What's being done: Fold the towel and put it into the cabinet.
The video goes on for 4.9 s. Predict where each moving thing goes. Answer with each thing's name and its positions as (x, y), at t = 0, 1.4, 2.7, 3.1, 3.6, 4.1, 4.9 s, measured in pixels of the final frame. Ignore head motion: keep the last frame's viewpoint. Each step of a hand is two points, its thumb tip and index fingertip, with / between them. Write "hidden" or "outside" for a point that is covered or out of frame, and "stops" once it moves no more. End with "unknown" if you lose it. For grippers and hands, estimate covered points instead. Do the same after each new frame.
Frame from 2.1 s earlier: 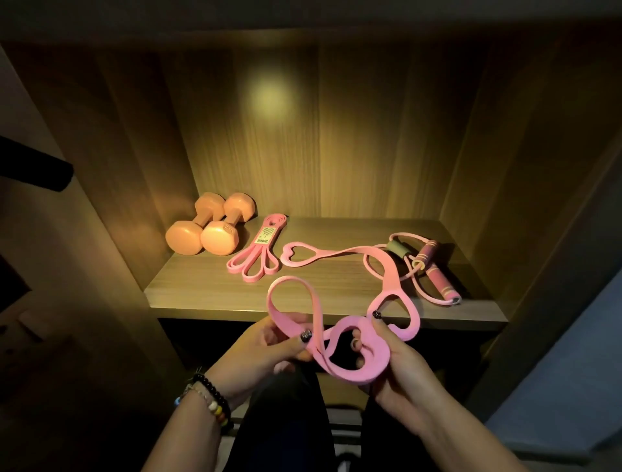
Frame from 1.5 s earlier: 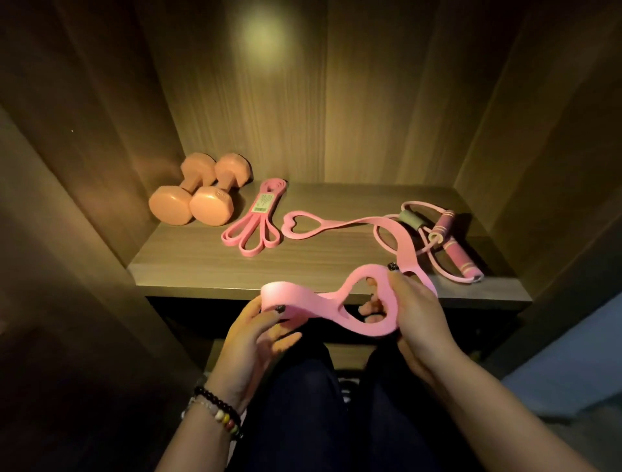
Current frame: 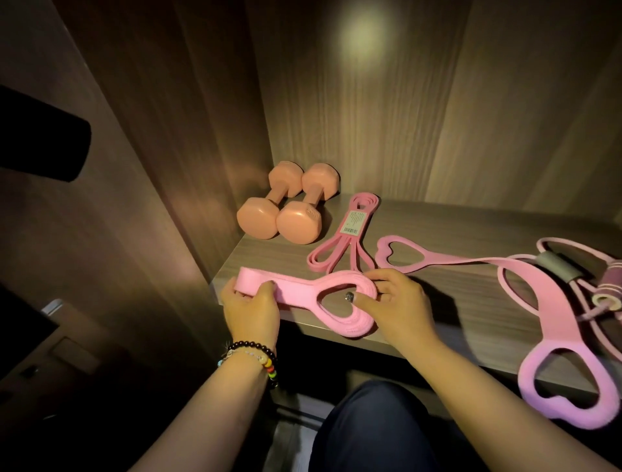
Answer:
pink resistance band with heart-shaped handles: (306, 294) (283, 290) (272, 280) stops
pink resistance band with heart-shaped handles: (525, 271) (525, 271) (525, 271) (525, 271) (525, 271) (525, 271) (500, 278)
left hand: (277, 281)/(257, 277) (276, 276)/(283, 243) (246, 290)/(256, 297) (240, 287)/(255, 310) (235, 304)/(245, 305) (309, 300)/(339, 313) (488, 334)/(437, 286)
right hand: (349, 303)/(361, 280) (315, 285)/(323, 263) (307, 274)/(303, 268) (311, 296)/(309, 269) (311, 302)/(305, 255) (483, 370)/(485, 315) outside

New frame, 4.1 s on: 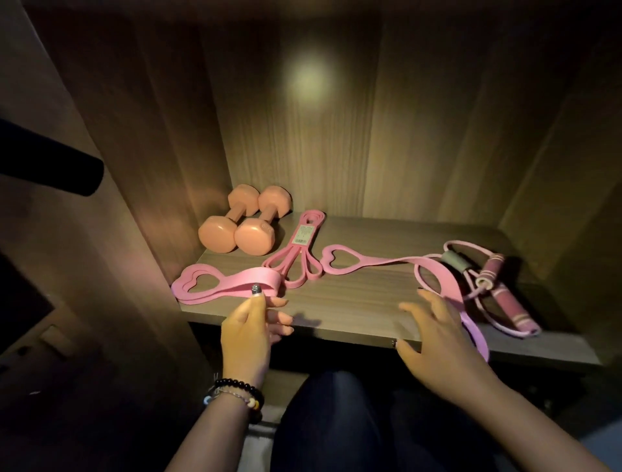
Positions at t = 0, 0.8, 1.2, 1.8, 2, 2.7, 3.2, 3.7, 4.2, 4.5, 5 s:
pink resistance band with heart-shaped handles: (428, 264) (400, 267) (378, 226) (354, 229) (391, 271) (383, 290) (383, 297) (386, 312) (430, 354) (414, 350) (405, 352)
left hand: (260, 294)/(284, 303) (383, 301)/(352, 273) (386, 279)/(350, 260) (361, 280)/(371, 286) (365, 274)/(371, 281) (350, 248)/(387, 260) (410, 266)/(380, 264) (406, 296)/(394, 278) (424, 344)/(437, 348) (432, 381)/(414, 333) (414, 380)/(396, 341)
right hand: (395, 338)/(397, 298) (467, 214)/(455, 210) (494, 170)/(462, 165) (554, 149)/(507, 154) (541, 185)/(520, 159) (465, 382)/(448, 363) (440, 404)/(427, 382) (410, 429)/(413, 416) (457, 330)/(444, 321) (435, 317)/(418, 319) (430, 371)/(416, 331)

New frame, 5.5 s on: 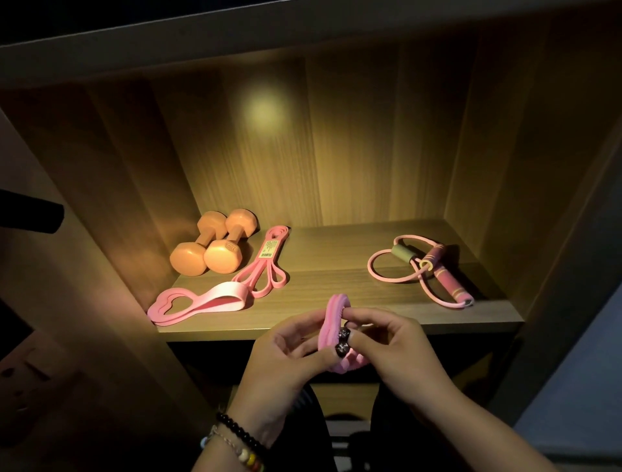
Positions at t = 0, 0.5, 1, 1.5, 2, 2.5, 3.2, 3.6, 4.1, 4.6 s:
pink resistance band with heart-shaped handles: (333, 331) (280, 301) (196, 273) (192, 298) (195, 293) (204, 292) stops
pink tube expander with foam handles: (422, 266) (422, 266) (422, 266) (422, 266) (422, 266) (422, 266) (413, 268) (365, 282) (345, 328) (351, 328)
left hand: (345, 359)/(337, 316) (251, 286)/(253, 269) (161, 275)/(164, 261) (166, 286)/(165, 285) (189, 322)/(186, 300) (264, 297)/(247, 255) (343, 291)/(340, 257) (348, 290)/(351, 280) (349, 310)/(350, 310) (326, 315)/(346, 306)
right hand: (347, 334)/(337, 311) (268, 338)/(276, 298) (212, 278)/(206, 269) (204, 301)/(198, 289) (216, 305)/(206, 268) (372, 287)/(376, 255) (413, 281)/(432, 240) (373, 312)/(391, 254) (369, 350)/(364, 300) (374, 332)/(373, 295)

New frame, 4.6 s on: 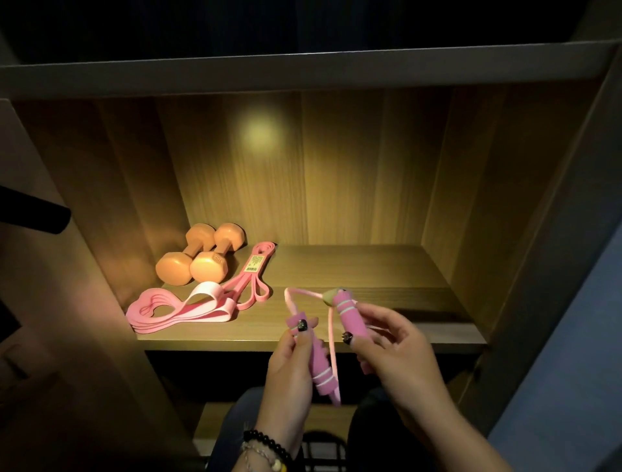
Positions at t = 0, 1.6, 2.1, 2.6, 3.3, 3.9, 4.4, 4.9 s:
pink tube expander with foam handles: (328, 341) (285, 380) (216, 305) (178, 244) (172, 280) (177, 283) stops
left hand: (305, 326)/(324, 318) (256, 335)/(262, 341) unknown
right hand: (348, 343)/(349, 309) (326, 331)/(316, 321) (252, 281)/(242, 264) (195, 216)/(185, 203) (171, 248)/(169, 228) (200, 298)/(209, 279) (207, 298)/(209, 268) (210, 300)/(205, 283)

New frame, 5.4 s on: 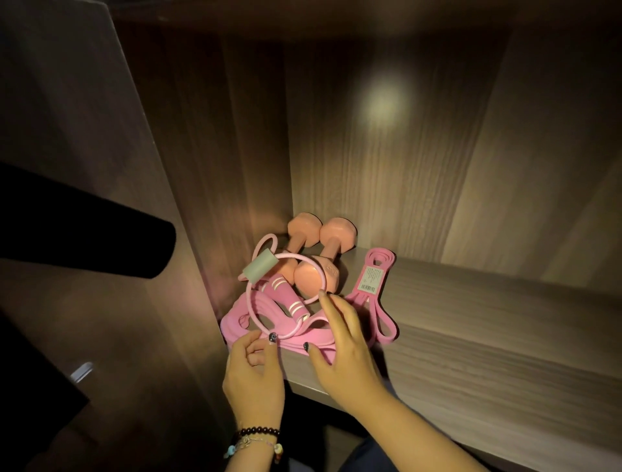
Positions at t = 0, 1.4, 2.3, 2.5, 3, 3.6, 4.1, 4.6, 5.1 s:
left hand: (269, 340)/(261, 330) outside unknown
right hand: (310, 343)/(318, 290) outside unknown

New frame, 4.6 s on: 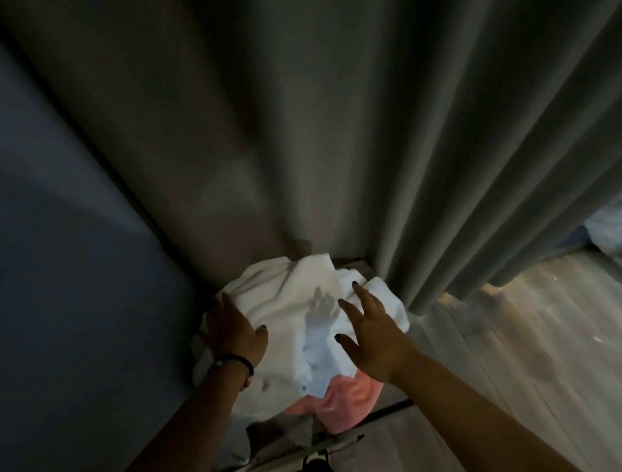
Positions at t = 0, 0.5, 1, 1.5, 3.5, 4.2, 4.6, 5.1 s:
white towel: (292, 326) (287, 304) (323, 272) (314, 255) hidden hidden hidden hidden
left hand: (265, 325)/(223, 295) (254, 249)/(242, 250) (339, 125)/(315, 125) (390, 233)/(200, 186) unknown
right hand: (333, 333)/(336, 293) (294, 295)/(294, 236) (289, 217)/(286, 212) (236, 35)/(290, 46) unknown

